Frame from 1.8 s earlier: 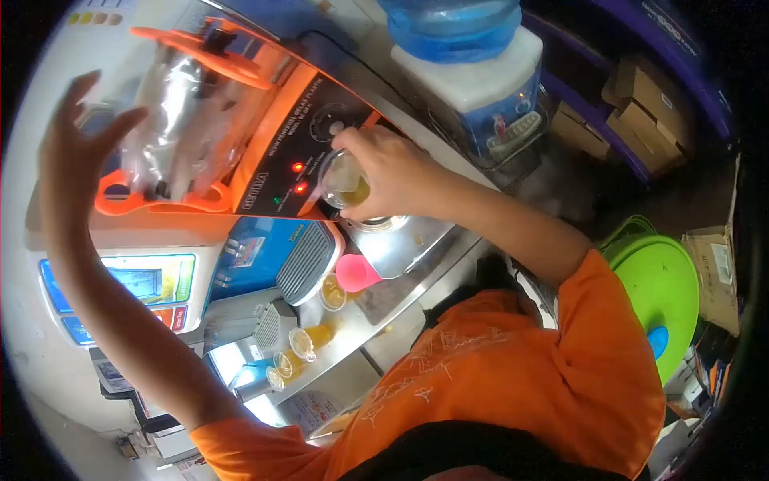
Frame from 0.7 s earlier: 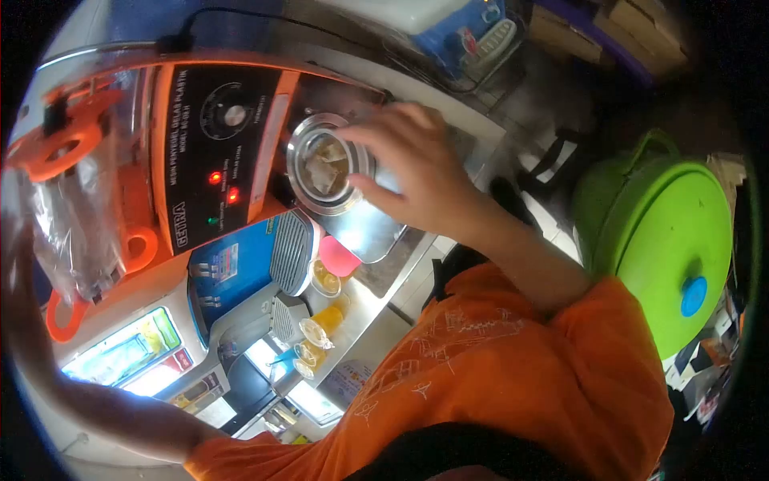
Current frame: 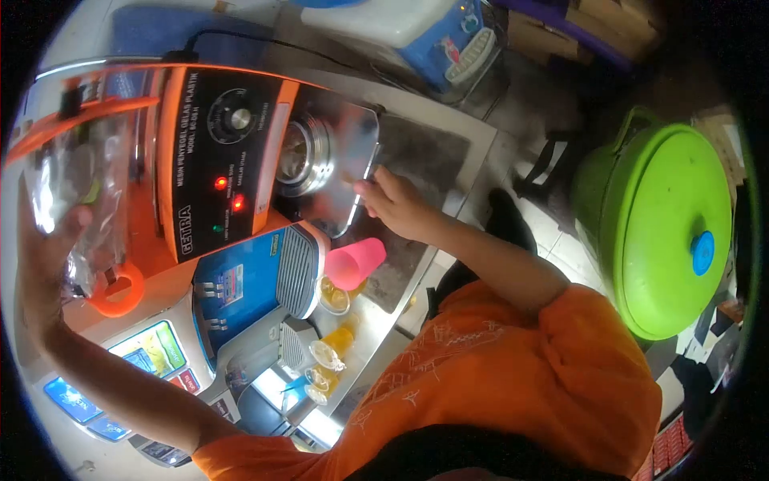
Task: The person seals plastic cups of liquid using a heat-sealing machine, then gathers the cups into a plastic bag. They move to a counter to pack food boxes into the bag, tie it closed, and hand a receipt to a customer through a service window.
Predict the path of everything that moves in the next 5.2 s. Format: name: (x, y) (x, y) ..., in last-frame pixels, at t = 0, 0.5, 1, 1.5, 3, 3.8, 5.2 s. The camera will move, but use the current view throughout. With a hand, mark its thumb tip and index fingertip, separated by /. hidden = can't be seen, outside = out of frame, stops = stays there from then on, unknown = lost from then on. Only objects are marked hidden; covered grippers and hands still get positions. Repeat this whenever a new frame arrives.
sliding metal cup tray: (336, 162) (307, 158) (305, 163) (303, 161) (303, 161) (303, 161) (300, 170)
plastic film roll with orange winding handles: (78, 198) (80, 198) (67, 200) (50, 207) (56, 223) (60, 212) (67, 214)
metal lever with black grip: (84, 66) (84, 66) (84, 66) (84, 66) outside hidden (51, 85)
left hand: (90, 213)/(43, 156) (92, 209)/(45, 153) (80, 209)/(35, 162) (81, 211)/(26, 180) (69, 188)/(28, 196) (76, 178)/(30, 188) (286, 208)/(272, 193)
right hand: (355, 187)/(370, 194) (305, 158)/(315, 167) (308, 158)/(320, 169) unknown

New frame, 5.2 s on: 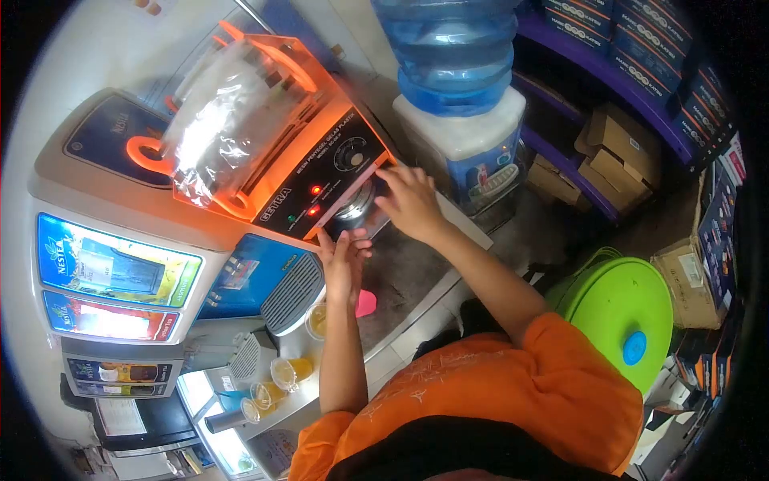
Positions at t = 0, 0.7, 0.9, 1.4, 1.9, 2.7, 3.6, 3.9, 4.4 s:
sliding metal cup tray: (361, 213) (365, 223) (370, 230) (376, 220) (395, 225) (393, 247) stops
left hand: (344, 232)/(333, 218) (353, 236)/(353, 237) (363, 252)/(363, 255) (376, 240)/(357, 227) (342, 217)/(339, 216) (347, 240)/(346, 242) (309, 243)/(298, 246) (361, 263)/(361, 267) (276, 127)/(216, 77)
right hand: (381, 201)/(386, 178) (372, 201)/(376, 198) (381, 219)/(386, 214) (371, 238)/(374, 233) (411, 238)/(408, 240) (366, 251)/(352, 211) (367, 256)/(360, 238) (422, 195)/(424, 190) (458, 219)/(443, 220)

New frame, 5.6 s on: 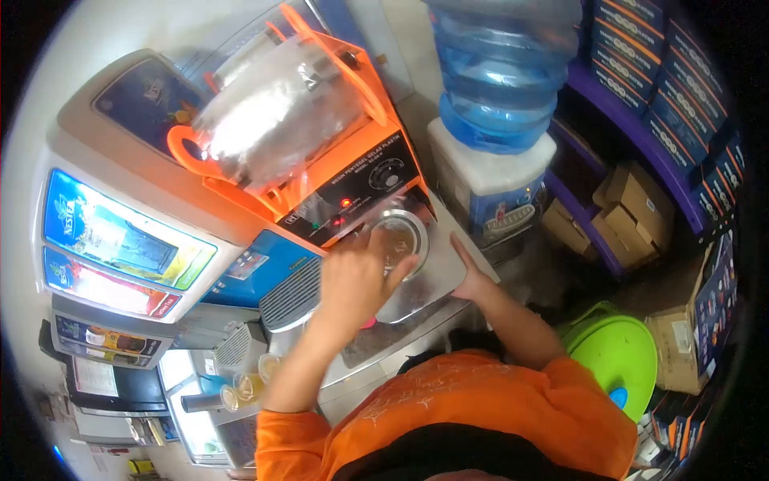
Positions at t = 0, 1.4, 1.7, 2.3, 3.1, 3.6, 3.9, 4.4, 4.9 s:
clear plastic cup of tea: (394, 239) (257, 432) (253, 437) (252, 380) stops
clear plastic cup of tea: (249, 386) (249, 386) (246, 386) (221, 357) (379, 243) (396, 236) (396, 236) (396, 236) hidden
sliding metal cup tray: (421, 267) (421, 267) (421, 267) (421, 267) (421, 267) (421, 267) (414, 273) (405, 246) (379, 224)
plastic film roll with orange winding handles: (274, 114) (274, 114) (274, 114) (274, 114) (274, 114) (275, 115) (270, 117) (221, 123) (240, 120)
left hand: (406, 262)/(379, 235) (257, 440)/(230, 429) (254, 441)/(231, 435) (263, 385)/(236, 376) (235, 363)/(207, 351) (348, 222)/(349, 141) (334, 122)/(366, 36) (259, 96)/(259, 52) (323, 121)/(306, 48)
right hand: (448, 238)/(420, 237) (247, 398)/(227, 381) (253, 399)/(230, 374) (221, 385)/(200, 337) (367, 265)/(381, 213) (413, 295)/(422, 274) (440, 311)/(443, 311) (428, 261)/(426, 273) (391, 216)/(394, 226)

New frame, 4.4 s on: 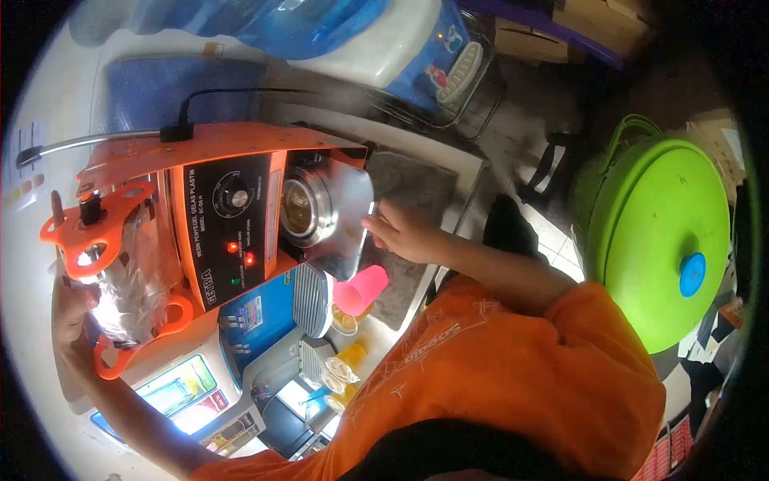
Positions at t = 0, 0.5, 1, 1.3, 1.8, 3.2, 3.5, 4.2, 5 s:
sliding metal cup tray: (334, 216) (307, 206) (312, 206) (311, 207) (264, 241) stops
plastic film roll with orange winding handles: (123, 277) (114, 286) (125, 262) (124, 259) (112, 263) (108, 254) (105, 264) (107, 270) (105, 274)
metal lever with black grip: (60, 147) (60, 147) (60, 147) (60, 147) (60, 147) (161, 80) (167, 67) (198, 57) (57, 126)
left hand: (94, 289)/(79, 233) (114, 285)/(75, 225) (138, 283)/(58, 268) (130, 273)/(56, 269) (107, 283)/(62, 283) (94, 259)/(69, 278) (103, 264)/(70, 289) (101, 259)/(66, 287) (107, 257)/(57, 278)
right hand: (362, 221)/(377, 227) (304, 194)/(320, 195) (311, 194)/(326, 200) (308, 192)/(324, 200) unknown

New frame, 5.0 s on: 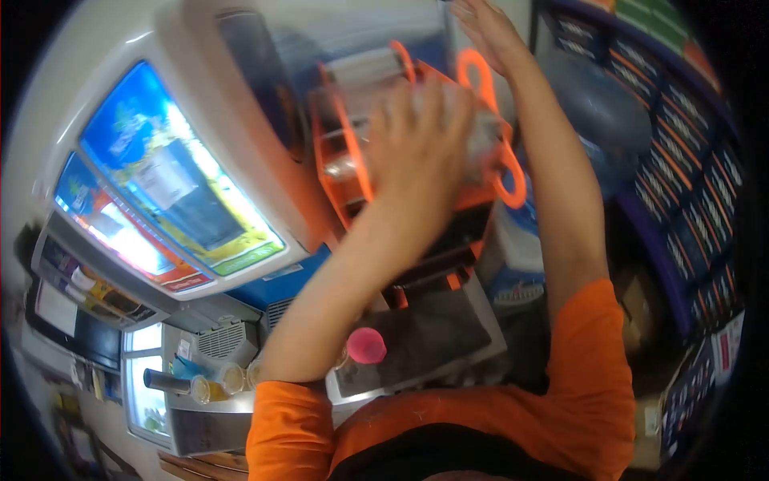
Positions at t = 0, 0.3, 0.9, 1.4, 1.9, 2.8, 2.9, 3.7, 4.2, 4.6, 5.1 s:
sliding metal cup tray: (430, 267) (428, 271) (425, 278) (443, 315) stops
left hand: (470, 157)/(468, 91) (486, 283)/(503, 263) (428, 294)/(407, 268) (437, 345)/(427, 339) (421, 308)/(415, 307) (431, 316)/(428, 289) (429, 315)/(429, 296) (395, 286)/(391, 290) (406, 300)/(390, 302) (400, 301)/(400, 297) (416, 288)/(414, 271)
right hand: outside (516, 219)/(503, 223) (439, 264)/(436, 260) (469, 326)/(469, 320) (447, 301)/(449, 296) (443, 320)/(441, 311) (441, 326)/(440, 311) (450, 314)/(450, 285) (460, 336)/(452, 336) (467, 343)/(456, 345) (511, 328)/(514, 320)

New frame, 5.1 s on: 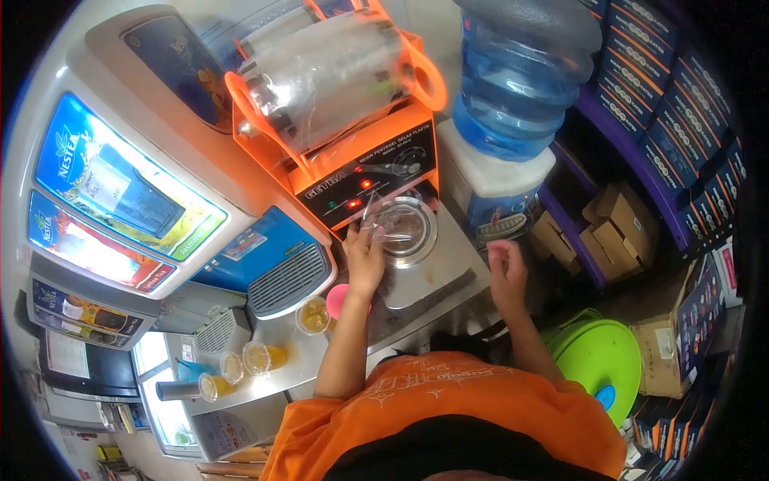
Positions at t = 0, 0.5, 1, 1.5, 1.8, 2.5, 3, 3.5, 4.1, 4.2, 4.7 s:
plastic film roll with orange winding handles: (327, 82) (327, 82) (327, 82) (327, 82) (331, 94) (372, 89) (302, 88) (277, 79) (326, 108) stops
left hand: (378, 231)/(373, 215) (355, 227)/(365, 217) (341, 250)/(343, 241) (432, 187)/(401, 105) (325, 23)/outside (374, 51)/(331, 10) (376, 5)/outside (352, 12)/(332, 9) (426, 245)/(389, 206) (427, 242)/(390, 202) (393, 247)/(360, 203)
right hand: (487, 256)/(490, 247) (394, 252)/(390, 221) (409, 238)/(407, 216) (484, 225)/(487, 209) (504, 230)/(507, 216) (505, 227)/(501, 217) (492, 235)/(480, 228) (481, 251)/(464, 246) (447, 213)/(421, 197) (453, 209)/(426, 195) (476, 208)/(439, 205)

